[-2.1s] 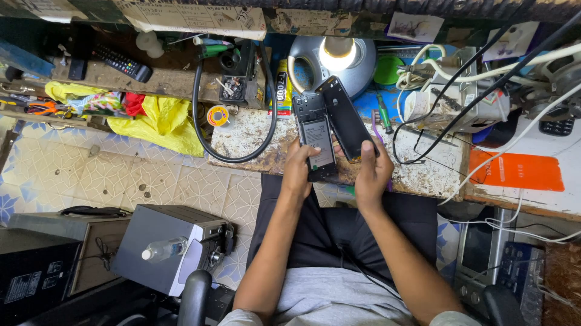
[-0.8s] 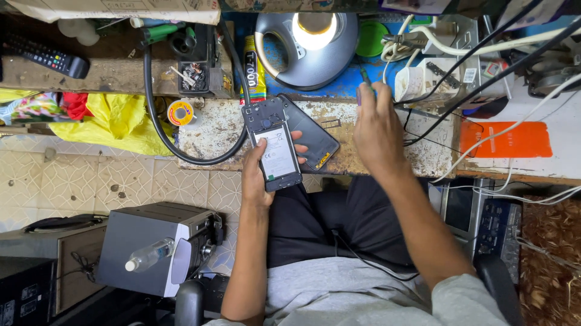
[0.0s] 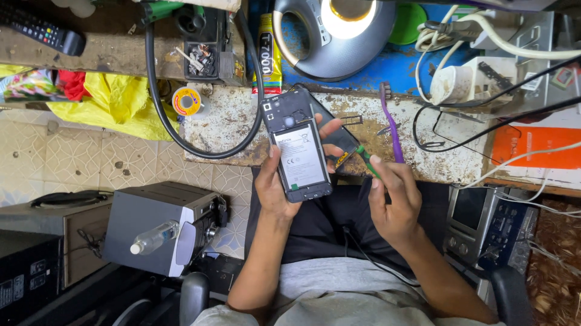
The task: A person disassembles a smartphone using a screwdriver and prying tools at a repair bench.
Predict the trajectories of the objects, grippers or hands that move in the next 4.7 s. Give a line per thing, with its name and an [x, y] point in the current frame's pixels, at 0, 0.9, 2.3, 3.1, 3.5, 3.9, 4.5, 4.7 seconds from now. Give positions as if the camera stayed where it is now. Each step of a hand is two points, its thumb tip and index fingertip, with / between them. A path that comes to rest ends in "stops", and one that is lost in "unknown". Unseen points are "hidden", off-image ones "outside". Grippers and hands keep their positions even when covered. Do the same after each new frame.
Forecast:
smartphone with exposed battery: [296, 146] [280, 108] [288, 106] [291, 103] [292, 104] [297, 107] [289, 112] [297, 138]
green-handled screwdriver: [368, 160] [353, 183] [344, 174] [350, 173] [354, 169] [353, 167] [378, 165] [386, 157]
left hand: [276, 150]/[319, 115] [243, 113]/[296, 75] [267, 116]/[317, 107] [266, 111]/[300, 77] [262, 106]/[310, 90] [263, 104]/[318, 91] [260, 111]/[305, 86] [298, 130]/[319, 117]
right hand: [380, 178]/[373, 154] [377, 197]/[376, 191] [360, 186]/[361, 174] [368, 181]/[364, 164] [373, 176]/[362, 161] [372, 168]/[361, 160] [403, 163]/[392, 158] [402, 161]/[395, 155]

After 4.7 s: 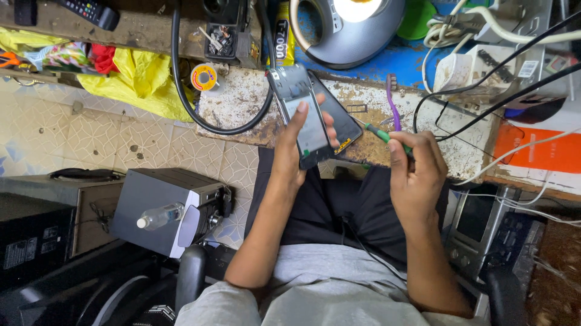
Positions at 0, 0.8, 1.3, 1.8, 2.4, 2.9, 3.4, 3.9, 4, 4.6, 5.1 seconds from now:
smartphone with exposed battery: [300, 116] [308, 130] [305, 122] [297, 120] [295, 124] [288, 118] [299, 111] [294, 107] stops
green-handled screwdriver: [381, 135] [363, 186] [355, 178] [351, 179] [363, 165] [355, 162] [361, 158] [358, 156] [355, 163] [363, 161] [362, 162]
left hand: [302, 106]/[324, 100] [282, 114]/[337, 106] [287, 124]/[324, 93] [274, 121]/[318, 90] [273, 121]/[312, 89] [265, 116]/[304, 85] [280, 109]/[311, 83] [283, 111]/[309, 81] [276, 112]/[308, 81] [276, 106]/[315, 79] [275, 108]/[313, 79]
right hand: [395, 139]/[390, 133] [380, 188]/[370, 183] [371, 186]/[365, 177] [364, 194]/[354, 181] [372, 169]/[377, 150] [371, 167]/[365, 161] [388, 153]/[375, 150] [378, 163]/[373, 151] [381, 163]/[372, 151] [376, 165]/[375, 156] [379, 167]/[375, 164]

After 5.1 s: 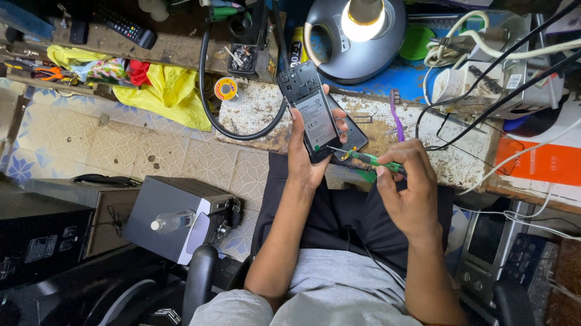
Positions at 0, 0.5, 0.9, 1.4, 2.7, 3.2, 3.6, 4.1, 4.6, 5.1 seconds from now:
smartphone with exposed battery: [309, 110] [302, 110] [306, 112] [311, 116] [310, 116] [313, 109] [310, 110] [303, 100] stops
green-handled screwdriver: [368, 158] [351, 145] [347, 142] [342, 146] [341, 147] [335, 150] [353, 143] [383, 151] [370, 145] [369, 144]
left hand: [291, 111]/[325, 88] [282, 116]/[333, 100] [292, 121]/[326, 93] [303, 120]/[336, 117] [310, 114]/[330, 114] [312, 111]/[327, 108] [296, 104]/[321, 88] [282, 102]/[316, 74] [285, 105]/[317, 75] [287, 105]/[320, 80]
right hand: [384, 164]/[380, 160] [331, 143]/[339, 140] [331, 147]/[331, 146] [326, 150]/[327, 148] [329, 146]/[326, 131] [330, 148]/[320, 134] [350, 137]/[338, 132] [399, 149]/[413, 139] [390, 145]/[393, 142] [387, 141]/[390, 139]

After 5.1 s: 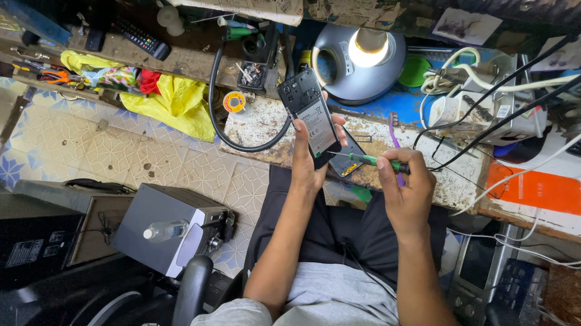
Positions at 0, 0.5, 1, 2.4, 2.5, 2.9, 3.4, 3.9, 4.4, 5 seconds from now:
smartphone with exposed battery: [310, 118] [313, 118] [310, 118] [313, 134] [313, 134] [315, 132] [315, 133] [312, 135] [312, 136] [312, 130]
green-handled screwdriver: [370, 160] [369, 164] [374, 161] [390, 174] [390, 174] [383, 169] [384, 168] [378, 169] [377, 171] [384, 165]
left hand: [295, 120]/[326, 99] [301, 119]/[339, 114] [297, 114]/[334, 111] [291, 134]/[336, 113] [292, 134]/[336, 114] [301, 141]/[333, 110] [302, 138]/[331, 112] stops
right hand: [387, 159]/[390, 157] [382, 165]/[380, 152] [388, 162]/[386, 161] [405, 173]/[400, 172] [405, 173]/[401, 172] [401, 164]/[388, 162] [391, 171]/[386, 156] [392, 170]/[385, 160] [394, 170]/[385, 164] [390, 169]/[389, 156]

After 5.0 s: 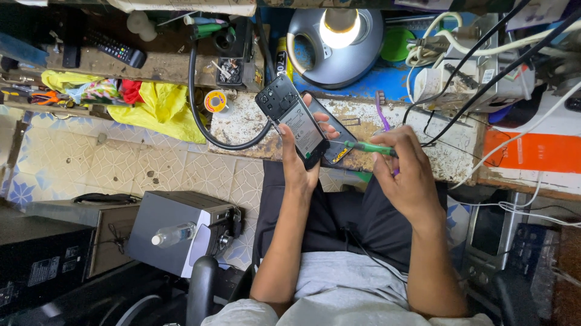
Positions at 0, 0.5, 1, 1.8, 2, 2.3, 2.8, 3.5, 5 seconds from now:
smartphone with exposed battery: [292, 120] [292, 121] [290, 121] [286, 122] [285, 121] [286, 122] [285, 123] [288, 121] [308, 133]
green-handled screwdriver: [369, 148] [367, 145] [359, 159] [344, 168] [341, 174] [339, 176] [342, 176] [348, 169] [376, 157]
left hand: [280, 127]/[308, 97] [279, 126]/[306, 97] [273, 126]/[306, 96] [272, 127]/[302, 97] [274, 128]/[296, 97] [275, 126]/[296, 97] [276, 126]/[297, 99] [277, 124]/[299, 98] [299, 124]/[332, 120]
right hand: [375, 151]/[372, 138] [385, 150]/[380, 147] [374, 160]/[371, 157] [358, 167]/[349, 165] [346, 174]/[341, 170] [343, 182]/[329, 168] [354, 174]/[346, 166] [354, 172]/[351, 156] [390, 158]/[386, 157]

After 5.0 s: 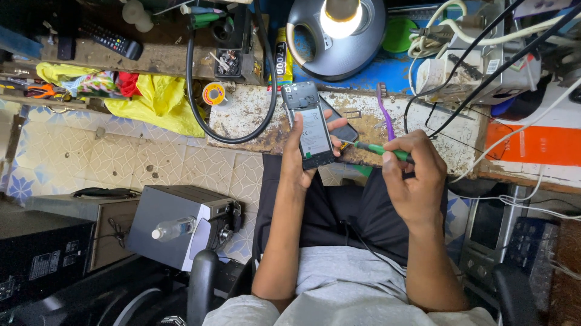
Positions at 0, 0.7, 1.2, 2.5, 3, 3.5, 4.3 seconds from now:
smartphone with exposed battery: [308, 125] [296, 117] [292, 117] [287, 116] [294, 122] [315, 129] [290, 120]
green-handled screwdriver: [376, 149] [363, 160] [360, 158] [353, 153] [376, 137] [370, 138] [380, 158]
left hand: [298, 116]/[332, 112] [271, 118]/[320, 96] [273, 118]/[313, 94] [272, 117]/[304, 93] [281, 115]/[313, 105] [310, 119]/[340, 120] [264, 122]/[312, 95]
right hand: [390, 150]/[386, 149] [376, 157]/[371, 155] [355, 166]/[366, 137] [364, 152]/[361, 142] [385, 139]/[381, 132] [383, 140]/[382, 132] [399, 156]/[399, 151]

